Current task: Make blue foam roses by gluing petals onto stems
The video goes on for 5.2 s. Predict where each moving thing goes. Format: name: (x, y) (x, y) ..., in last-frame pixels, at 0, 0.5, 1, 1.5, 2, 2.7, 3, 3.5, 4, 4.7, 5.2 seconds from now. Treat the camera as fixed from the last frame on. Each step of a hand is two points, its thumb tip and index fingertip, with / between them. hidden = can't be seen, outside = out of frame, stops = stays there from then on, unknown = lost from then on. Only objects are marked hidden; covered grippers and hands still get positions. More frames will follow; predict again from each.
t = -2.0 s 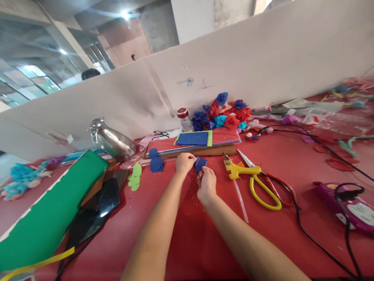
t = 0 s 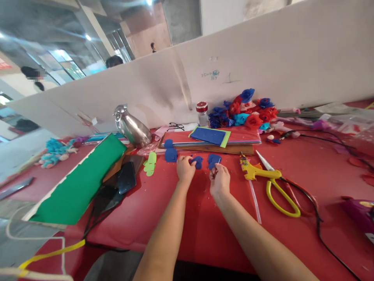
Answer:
smartphone: (127, 177) (127, 177) (127, 177) (127, 177) (127, 177) (127, 177) (127, 177) (125, 180) (126, 179) (130, 186) (129, 184)
thin stem stick: (219, 162) (218, 161) (217, 160) (217, 160) (205, 159) (218, 159) (214, 160) (161, 173) hidden hidden hidden
left hand: (193, 161)/(193, 160) (187, 159)/(188, 154) (199, 160)/(201, 160) (198, 161)/(198, 160) (192, 153)/(192, 151) (200, 160)/(199, 149) (133, 170)/(134, 170) (120, 190)/(119, 189) (121, 189)/(121, 188) (123, 195)/(122, 187) (121, 191)/(124, 185)
right hand: (216, 162)/(218, 168) (216, 164)/(218, 167) (215, 163)/(217, 167) (214, 163)/(217, 167) (202, 162)/(205, 164) (209, 160)/(212, 164) (203, 160)/(203, 166) (156, 176)/(150, 174) (134, 167)/(132, 164) (137, 172)/(136, 169) (135, 174)/(134, 170)

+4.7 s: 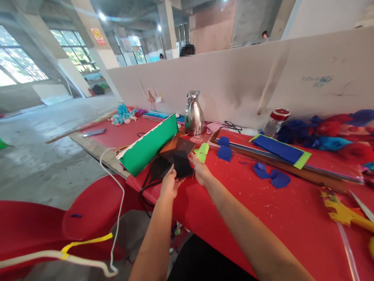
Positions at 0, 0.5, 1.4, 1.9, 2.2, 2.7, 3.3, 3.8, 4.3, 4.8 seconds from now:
thin stem stick: hidden hidden (255, 172) (254, 176) (265, 174) (272, 175) (280, 176) (283, 180) (289, 183) (285, 178)
left hand: (176, 169)/(175, 162) (176, 165)/(177, 161) (188, 174)/(170, 159) (249, 182)/(245, 170) (273, 172)/(268, 174) (263, 165)/(258, 167) (281, 178)/(276, 180) (280, 184)/(287, 187) (285, 189)/(290, 189) (275, 183)/(280, 186)
right hand: (192, 155)/(189, 152) (190, 155)/(188, 152) (245, 173)/(234, 178) (251, 179)/(243, 186) (263, 178)/(259, 178) (283, 177)/(281, 177) (291, 174)/(279, 176) (291, 174)/(287, 175) (302, 175)/(297, 176) (302, 175)/(298, 175)

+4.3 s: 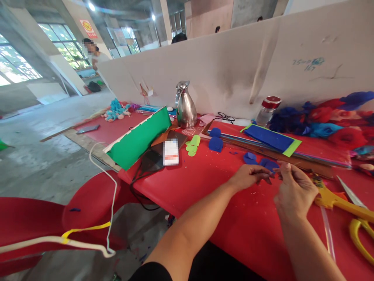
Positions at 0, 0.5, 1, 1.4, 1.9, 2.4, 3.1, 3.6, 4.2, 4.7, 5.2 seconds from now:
thin stem stick: (273, 171) (270, 166) (269, 167) (273, 166) (266, 164) (238, 145) hidden hidden (267, 156) (245, 151) (240, 147)
single blue foam petal: hidden hidden hidden hidden hidden hidden (254, 162) (261, 160) (266, 158) (255, 165) (251, 161)
left hand: (270, 177)/(275, 176) (262, 171)/(266, 174) (262, 174)/(273, 173) (260, 177)/(275, 172) (256, 168)/(268, 168) (244, 152)/(241, 153) (260, 161)/(251, 163) (255, 155)/(253, 158) (268, 163)/(261, 158) (256, 161)/(249, 160) (247, 156)/(241, 157)
right hand: (285, 162)/(281, 163) (285, 162)/(283, 162) (279, 163)/(278, 165) (285, 163)/(284, 166) (323, 167)/(314, 171) (268, 171)/(266, 170) (264, 159)/(262, 158) (265, 162)/(262, 161) (272, 159)/(272, 160) (257, 166)/(255, 166) (269, 163)/(274, 165)

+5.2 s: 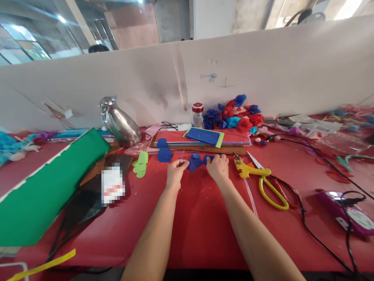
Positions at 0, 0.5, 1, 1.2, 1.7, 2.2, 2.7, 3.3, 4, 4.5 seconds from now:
thin stem stick: (183, 155) (192, 157) hidden hidden hidden hidden hidden hidden hidden hidden
blue foam petal stack: (208, 158) (210, 162) (203, 166) (203, 165) (207, 160) (215, 158) (200, 166) (199, 166) (198, 168) (195, 170)
single blue foam petal: (195, 164) (199, 165) (200, 172) (199, 170) (194, 165) (193, 164) hidden hidden hidden hidden
left hand: (191, 161)/(187, 164) (197, 164)/(193, 165) (199, 166)/(196, 166) (198, 165)/(195, 162) (193, 161)/(189, 163) (190, 159)/(188, 160) (199, 162)/(197, 165) (199, 172)/(198, 165) (198, 172)/(198, 169) (196, 176)/(196, 172)
right hand: (210, 160)/(214, 160) (207, 161)/(207, 161) (202, 166)/(201, 163) (204, 163)/(203, 162) (207, 158)/(207, 159) (213, 156)/(211, 154) (201, 168)/(198, 162) (198, 169)/(197, 170) (201, 174)/(196, 165) (202, 173)/(196, 169)

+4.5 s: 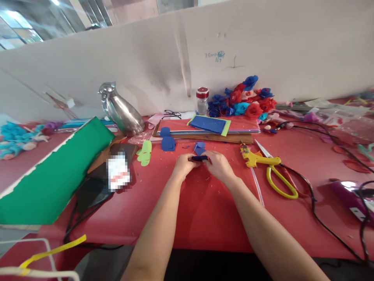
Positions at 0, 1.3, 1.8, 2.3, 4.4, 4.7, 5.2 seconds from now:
yellow and red scissors: (276, 169) (276, 169) (276, 169) (276, 169) (306, 176) (293, 178) (267, 181)
blue foam petal stack: (199, 158) (200, 158) (200, 159) (201, 159) (208, 157) (208, 157) (208, 154)
left hand: (200, 165)/(200, 160) (199, 163)/(199, 162) (199, 163)/(200, 162) (199, 162)/(200, 158) (210, 160)/(201, 157) stops
right hand: (206, 161)/(200, 157) (205, 162)/(200, 157) (205, 162)/(200, 159) (207, 162)/(200, 160) (308, 184)/(306, 180) unknown

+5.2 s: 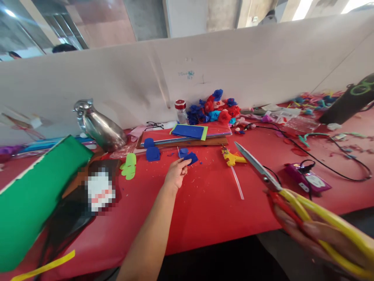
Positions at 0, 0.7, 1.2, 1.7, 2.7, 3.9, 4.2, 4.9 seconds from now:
yellow and red scissors: (237, 173) (208, 182) (208, 181) (209, 182) (257, 142) (248, 143) stops
thin stem stick: (178, 152) (170, 152) (167, 152) (168, 154) hidden hidden hidden hidden
blue foam petal stack: (191, 158) (184, 155) (183, 156) (184, 156) (187, 161) (176, 157) (196, 160) (202, 158)
left hand: (192, 161)/(186, 163) (185, 157)/(181, 159) (183, 158)/(178, 161) (183, 158)/(179, 161) (192, 162)/(189, 161) (178, 157)/(176, 157) (195, 162)/(195, 159) (176, 154)/(178, 154)

